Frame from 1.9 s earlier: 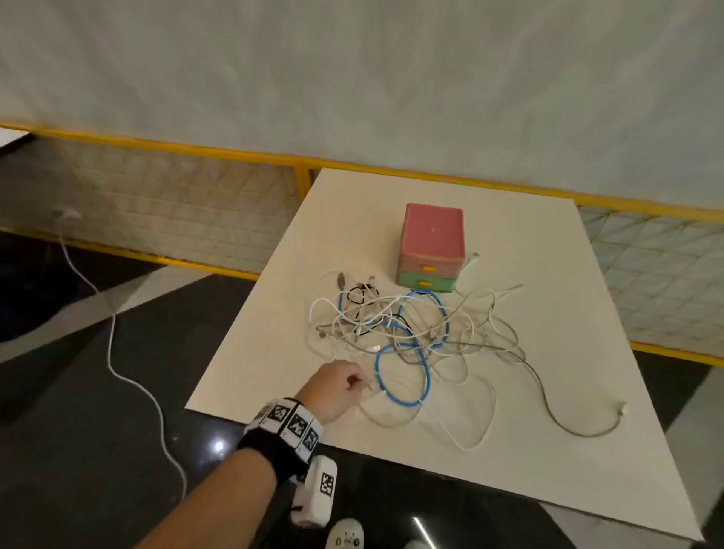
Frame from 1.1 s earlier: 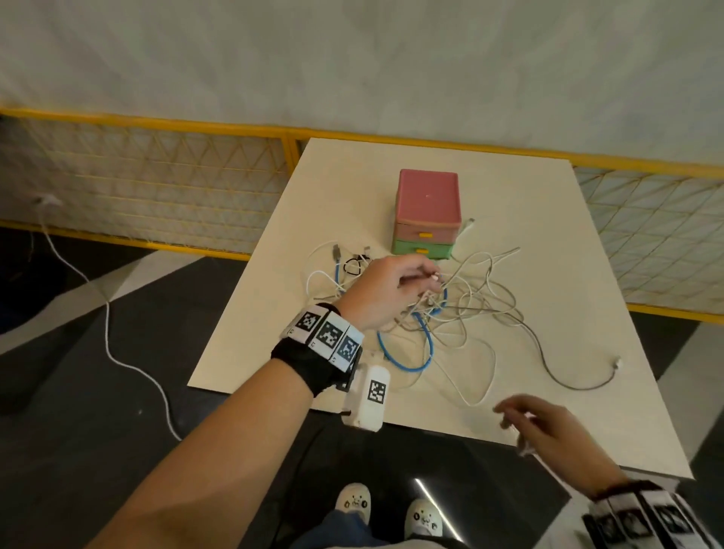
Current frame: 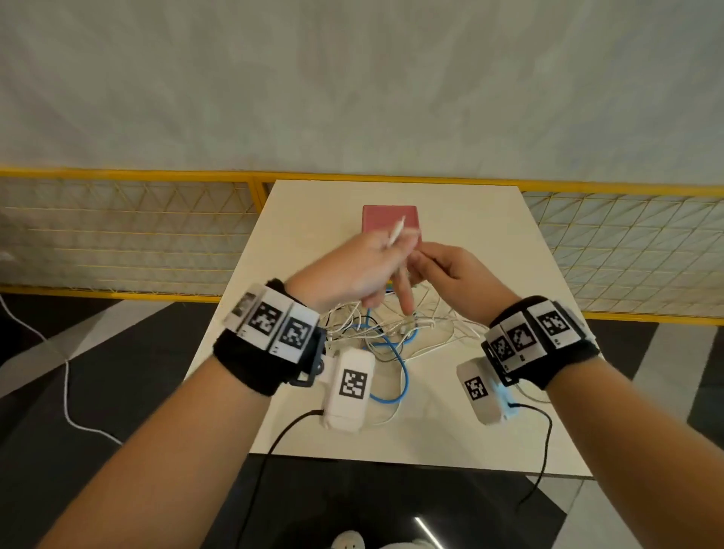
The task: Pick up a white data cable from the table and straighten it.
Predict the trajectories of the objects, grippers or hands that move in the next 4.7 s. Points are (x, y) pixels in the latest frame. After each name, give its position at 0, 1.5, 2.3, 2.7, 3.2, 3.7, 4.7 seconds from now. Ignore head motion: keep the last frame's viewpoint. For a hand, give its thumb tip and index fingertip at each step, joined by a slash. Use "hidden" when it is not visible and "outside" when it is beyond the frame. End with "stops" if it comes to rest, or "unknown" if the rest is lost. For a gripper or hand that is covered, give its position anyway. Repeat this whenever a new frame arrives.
white data cable: (414, 311) (415, 251) (420, 222) (420, 208) (399, 248) (407, 407) (338, 412)
left hand: (413, 234)/(423, 233) (413, 221)/(418, 210) (404, 170)/(410, 129) (386, 177)/(385, 194) (395, 180)/(391, 168) (428, 160)/(437, 187) (358, 224)/(347, 256)
right hand: (413, 255)/(406, 274) (412, 254)/(410, 274) (433, 248)/(437, 269) (447, 234)/(444, 251) (433, 207)/(431, 210) (439, 265)/(431, 268) (391, 387)/(382, 386)

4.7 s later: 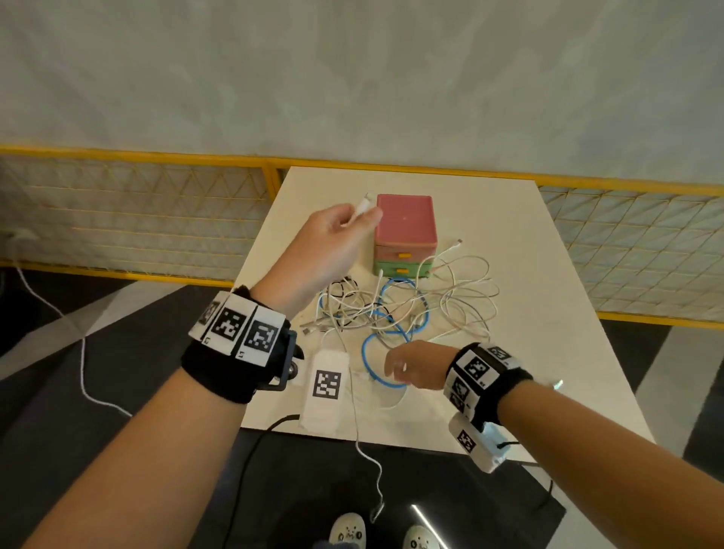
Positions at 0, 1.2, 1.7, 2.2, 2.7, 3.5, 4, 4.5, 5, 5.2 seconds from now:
white data cable: (352, 391) (375, 325) (382, 413) (387, 390) (376, 388) (373, 399) (368, 386) (361, 395) (354, 378) (349, 386)
white data cable: (396, 402) (404, 301) (405, 268) (407, 233) (441, 225) (454, 237) (428, 177) (440, 240) (416, 179) (423, 231)
left hand: (378, 208)/(366, 239) (401, 266)/(406, 286) (409, 214)/(417, 240) (392, 138)/(392, 179) (434, 154)/(449, 158) (433, 207)/(455, 180) (355, 117)/(367, 138) (426, 211)/(432, 217) (369, 150)/(394, 110) (422, 205)/(414, 216)
right hand: (400, 373)/(391, 372) (402, 276)/(405, 256) (399, 273)/(389, 284) (410, 249)/(409, 267) (446, 205)/(446, 217) (454, 211)/(454, 228) (463, 229)/(466, 252) (439, 210)/(440, 231) (435, 225)/(437, 248) (422, 206)/(412, 216)

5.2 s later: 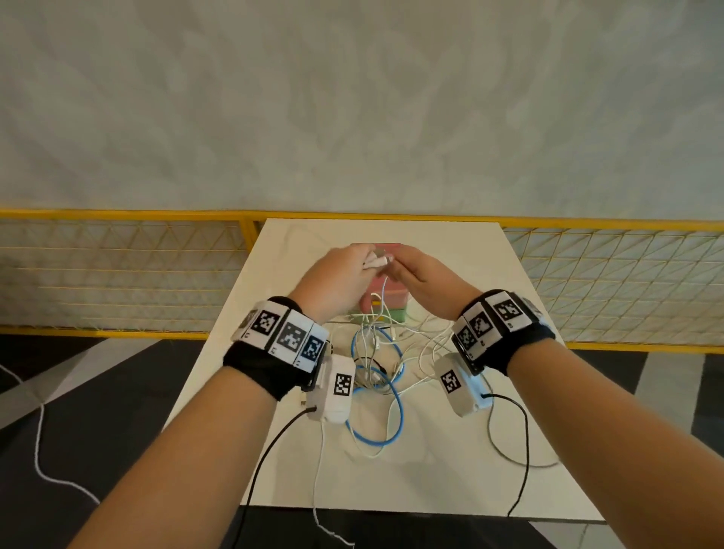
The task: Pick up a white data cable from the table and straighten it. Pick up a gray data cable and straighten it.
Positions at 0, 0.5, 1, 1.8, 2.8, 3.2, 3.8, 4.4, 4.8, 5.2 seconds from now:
white data cable: (320, 451) (322, 443) (340, 469) (413, 481) (395, 356) (416, 371) (415, 394) (420, 385) (362, 309) (351, 468)
white data cable: (384, 289) (384, 223) (433, 424) (423, 401) (398, 362) (419, 377) (418, 395) (423, 391) (366, 314) (353, 480)
gray data cable: (493, 441) (493, 441) (493, 441) (493, 441) (493, 441) (508, 381) (491, 328) (454, 342) (419, 321) (433, 282)
left hand: (384, 260)/(378, 270) (339, 196)/(350, 216) (396, 202)/(435, 237) (433, 231)/(440, 215) (435, 257)/(405, 298) (461, 279)/(431, 313) (449, 301)/(467, 324) (432, 264)/(439, 302) (370, 180)/(363, 213) (410, 228)/(431, 232)
right hand: (385, 261)/(378, 269) (397, 258)/(394, 270) (399, 306)/(395, 315) (403, 288)/(402, 318) (517, 423)/(519, 420) (501, 444)/(492, 438) (451, 386)/(449, 385) (440, 351)/(438, 340) (445, 352)/(441, 371) (439, 281)/(433, 296)

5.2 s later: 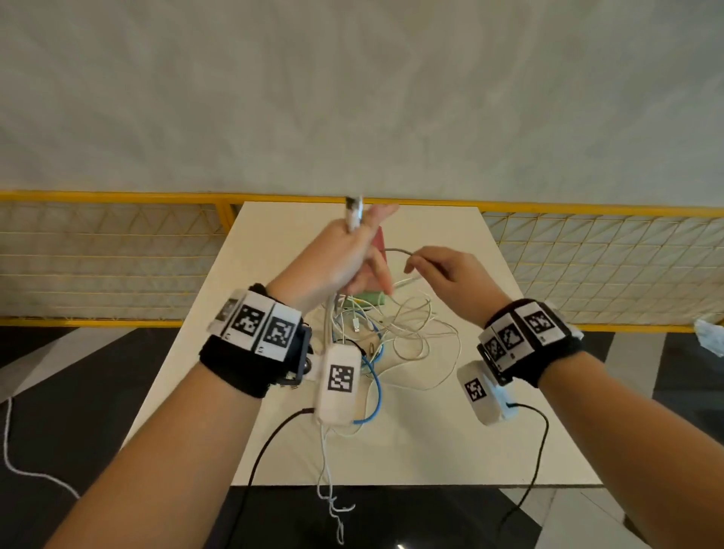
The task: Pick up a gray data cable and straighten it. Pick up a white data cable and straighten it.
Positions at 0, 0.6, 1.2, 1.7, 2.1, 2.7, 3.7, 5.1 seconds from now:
white data cable: (326, 441) (306, 426) (326, 425) (318, 434) (309, 430) (318, 447) (344, 336) (302, 338)
white data cable: (328, 453) (309, 437) (329, 430) (321, 436) (315, 432) (320, 452) (346, 339) (305, 341)
gray data cable: (402, 251) (367, 223) (376, 204) (265, 230) (374, 215) (389, 205) (374, 440) (352, 439)
left hand: (384, 204)/(406, 210) (303, 183)/(322, 173) (315, 163)/(331, 177) (367, 229)/(376, 250) (337, 198)/(355, 171) (316, 193)/(342, 192) (379, 205)/(420, 235) (320, 221)/(296, 260)
right hand: (415, 260)/(409, 275) (425, 260)/(429, 281) (412, 236)/(413, 259) (388, 235)/(391, 253) (393, 246)/(399, 265) (426, 244)/(422, 260) (374, 279)/(374, 286) (376, 418)/(361, 402)

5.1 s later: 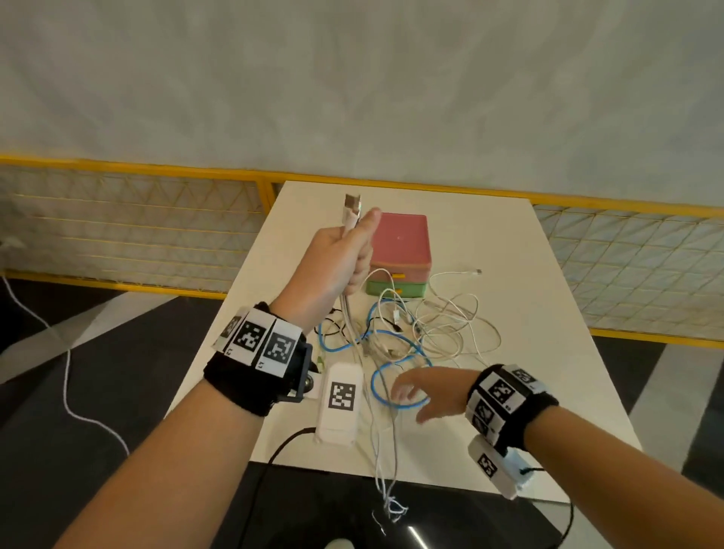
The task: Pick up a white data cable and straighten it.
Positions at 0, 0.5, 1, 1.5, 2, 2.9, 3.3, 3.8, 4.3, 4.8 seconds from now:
white data cable: (351, 334) (350, 327) (334, 338) (345, 443) (352, 329) (341, 424) (349, 413) (333, 407) (346, 392) (337, 404)
white data cable: (354, 337) (352, 329) (338, 338) (349, 445) (355, 332) (344, 427) (351, 416) (336, 409) (351, 395) (341, 407)
gray data cable: (395, 441) (367, 429) (359, 438) (366, 448) (364, 442) (353, 429) (356, 423) (342, 413) (358, 398) (346, 407)
white data cable: (436, 334) (375, 322) (383, 307) (399, 291) (369, 296) (401, 243) (414, 218) (399, 225) (399, 188) (421, 243)
left hand: (376, 211)/(350, 252) (362, 235)/(348, 266) (345, 257)/(365, 279) (395, 271)/(404, 285) (376, 238)/(379, 266) (404, 217)/(413, 217) (389, 186)/(395, 209) (367, 196)/(372, 137) (364, 147)/(370, 170) (394, 197)/(409, 206)
right hand: (413, 416)/(397, 397) (369, 305)/(372, 281) (381, 312)/(378, 286) (404, 279)/(385, 282) (378, 287)/(363, 308) (406, 243)/(411, 259) (425, 236)/(430, 259) (419, 254)/(424, 277) (437, 225)/(440, 246) (422, 204)/(423, 227)

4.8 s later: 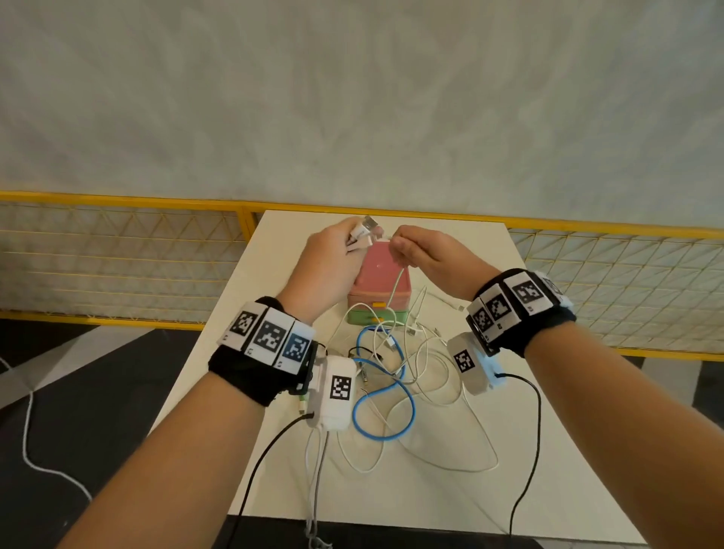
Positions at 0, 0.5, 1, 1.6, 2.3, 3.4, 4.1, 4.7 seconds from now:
white data cable: (313, 453) (313, 465) (300, 444) (299, 476) (367, 374) (437, 459) (389, 440) (324, 385)
white data cable: (317, 455) (316, 468) (305, 447) (303, 479) (369, 378) (439, 464) (391, 444) (326, 389)
gray data cable: (322, 455) (322, 468) (311, 447) (307, 479) (368, 374) (442, 467) (395, 450) (324, 385)
white data cable: (396, 277) (383, 229) (374, 196) (377, 273) (439, 526) (445, 482) (406, 484) (363, 502)
left hand: (367, 232)/(382, 241) (348, 200)/(360, 208) (282, 147)/(291, 170) (319, 203)/(326, 228) (409, 236)/(465, 262) (415, 231)/(412, 299) (415, 264)/(414, 336) (356, 269)/(340, 314)
right hand: (396, 239)/(398, 261) (391, 245)/(392, 266) (419, 271)/(406, 280) (438, 263)/(428, 263) (414, 330)/(408, 326) (403, 339)/(395, 361) (377, 352)/(371, 374) (384, 456)/(361, 424)

